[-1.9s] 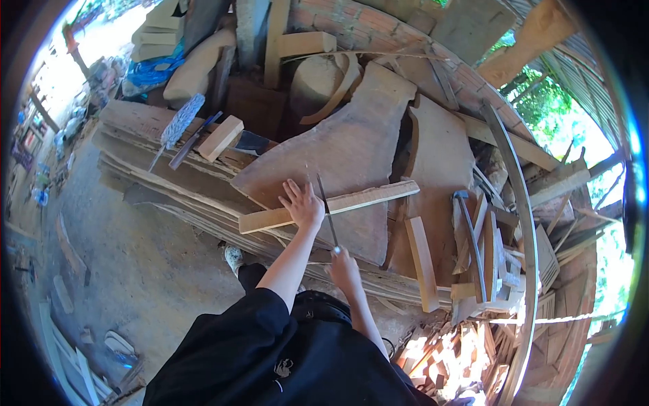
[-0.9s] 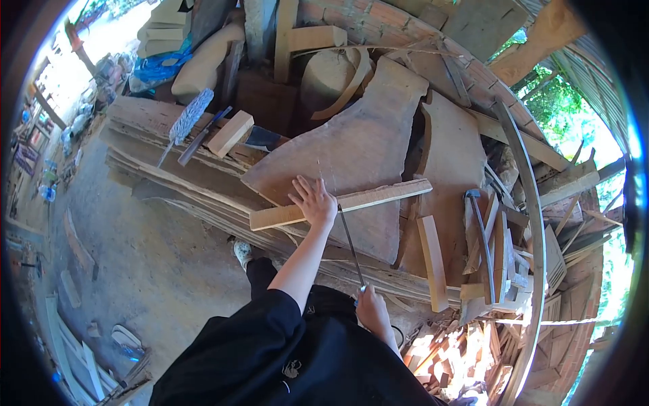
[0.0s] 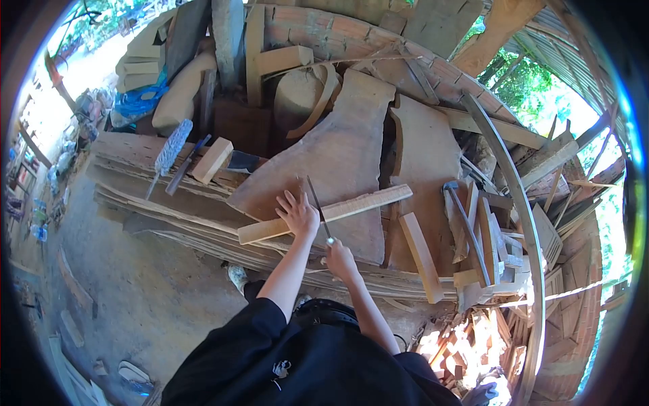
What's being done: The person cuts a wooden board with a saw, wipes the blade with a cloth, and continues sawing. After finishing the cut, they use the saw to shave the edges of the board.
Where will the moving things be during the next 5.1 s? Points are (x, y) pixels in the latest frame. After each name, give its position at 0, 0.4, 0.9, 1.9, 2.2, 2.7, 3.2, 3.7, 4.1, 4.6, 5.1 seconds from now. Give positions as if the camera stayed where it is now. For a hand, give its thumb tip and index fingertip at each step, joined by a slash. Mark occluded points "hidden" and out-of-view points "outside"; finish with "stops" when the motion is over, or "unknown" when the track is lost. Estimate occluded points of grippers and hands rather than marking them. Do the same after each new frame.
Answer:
hand saw: (322, 218) (327, 230) (342, 261) (327, 226) (332, 240) (333, 242) (343, 261) (336, 260) (326, 223) (346, 267) (365, 256)
left hand: (307, 205)/(302, 193) (306, 205)/(301, 193) (305, 204)/(301, 193) (309, 205)/(304, 194) (310, 206)/(305, 195) (309, 207)/(304, 194) (309, 205)/(304, 195) (309, 205)/(305, 192) (308, 205)/(304, 194) (313, 204)/(307, 191) (316, 231)/(315, 217)
right hand: (327, 245)/(332, 248) (333, 256)/(338, 259) (346, 287)/(351, 289) (333, 257)/(337, 258) (335, 269)/(339, 267) (338, 270)/(342, 268) (348, 289)/(353, 286) (342, 292)/(347, 286) (331, 251)/(334, 250) (354, 295)/(358, 299) (365, 287)/(368, 289)

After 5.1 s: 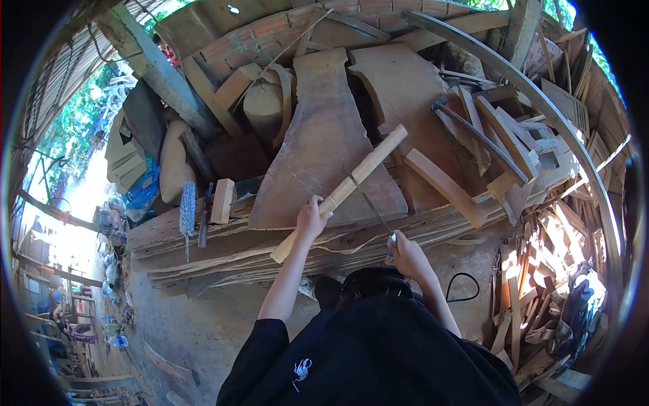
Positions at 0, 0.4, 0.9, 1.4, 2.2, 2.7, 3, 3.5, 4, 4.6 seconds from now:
hand saw: (377, 213) (385, 205) (387, 207) (381, 208) (341, 206) stops
right hand: (391, 242)/(397, 244) (396, 237)/(402, 238) (398, 235)/(405, 237) (392, 236)/(398, 235) (359, 228)/(364, 226) stops

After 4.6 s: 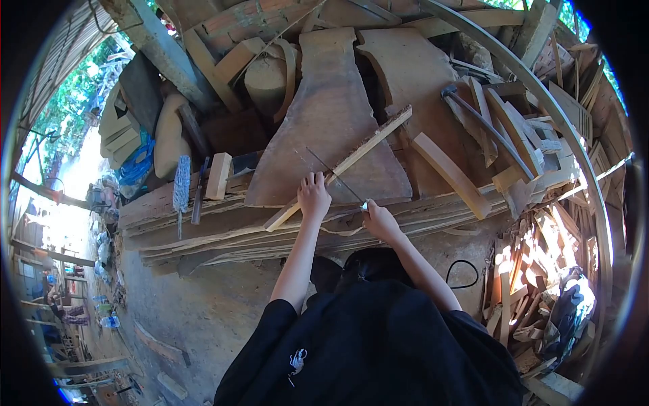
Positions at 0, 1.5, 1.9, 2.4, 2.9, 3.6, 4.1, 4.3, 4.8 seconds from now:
hand saw: (348, 188) (364, 208) (368, 217) (357, 199) (372, 215) (359, 209) (351, 204) (348, 200) (348, 198)
left hand: (323, 184)/(320, 180) (308, 171)/(286, 169) stops
right hand: (365, 212)/(369, 207) (382, 238)/(389, 242) (383, 249)/(388, 250) (364, 229)/(372, 232) (380, 245)/(388, 249) (368, 235)/(374, 235) (363, 234)/(370, 236) (360, 228)/(366, 230) (357, 226)/(365, 232)

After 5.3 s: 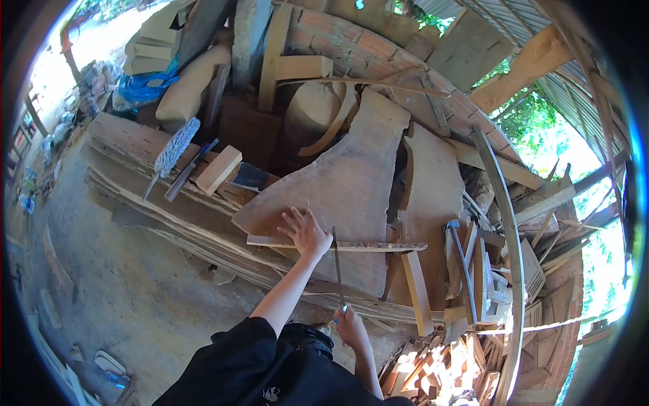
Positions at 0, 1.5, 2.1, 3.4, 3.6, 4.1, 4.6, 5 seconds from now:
long wooden board with bark edge: (338, 246) (349, 248) (348, 249) (349, 250) (344, 240) (340, 242) (354, 252) (352, 257)
left hand: (322, 233)/(305, 211) (331, 238)/(325, 241) (338, 240)/(328, 243) (320, 234)/(309, 217) (317, 229)/(309, 210) (314, 222)/(309, 223) (325, 261)/(324, 248) (326, 247)/(316, 249)
right hand: (338, 311)/(339, 315) (333, 295)/(332, 297) (332, 297)/(332, 298) (336, 313)/(345, 311) (340, 298)/(345, 298) (335, 305)/(340, 303) (335, 311)/(342, 308) (339, 325)/(346, 321)

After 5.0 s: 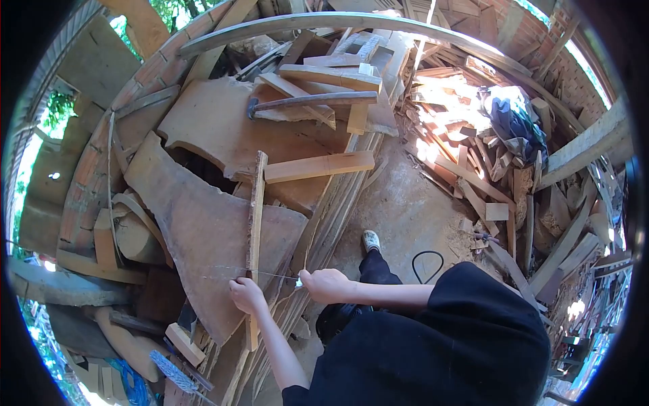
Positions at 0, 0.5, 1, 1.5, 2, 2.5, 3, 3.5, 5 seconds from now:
hand saw: (276, 275) (248, 270) (255, 270) (263, 270) (284, 274) (280, 275) (268, 272) (260, 269) (281, 273)
right hand: (314, 289)/(312, 280) (281, 282)/(281, 275) (281, 282)/(282, 275) (294, 285)/(294, 278) (321, 290)/(322, 281) (313, 290)/(316, 281) (300, 286)/(300, 279) (287, 282)/(287, 276) (313, 283)/(315, 275)

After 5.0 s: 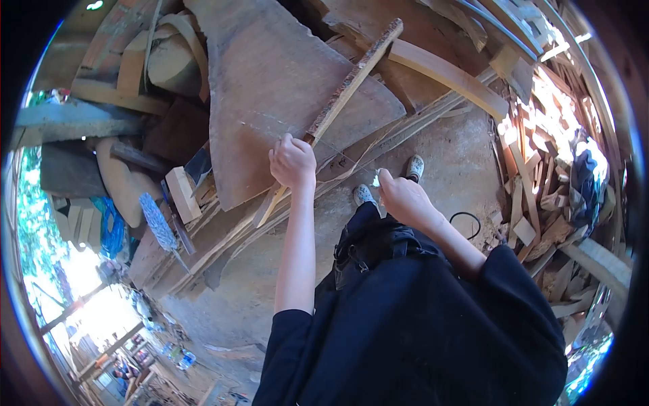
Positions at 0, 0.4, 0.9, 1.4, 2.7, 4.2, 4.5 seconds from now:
long wooden board with bark edge: (324, 120) (321, 124) (321, 126) (317, 131) stops
left hand: (291, 141)/(292, 145) (290, 141)/(291, 145) (289, 142)/(265, 128) (291, 143)/(272, 111) (289, 143)/(271, 117) (290, 143)/(276, 121) (291, 142)/(277, 120)
right hand: (382, 191)/(389, 184) (384, 192)/(385, 181) (405, 205)/(410, 201) (391, 192)/(396, 193) (407, 193)/(402, 190) (379, 163)/(380, 174) (379, 163)/(364, 158)

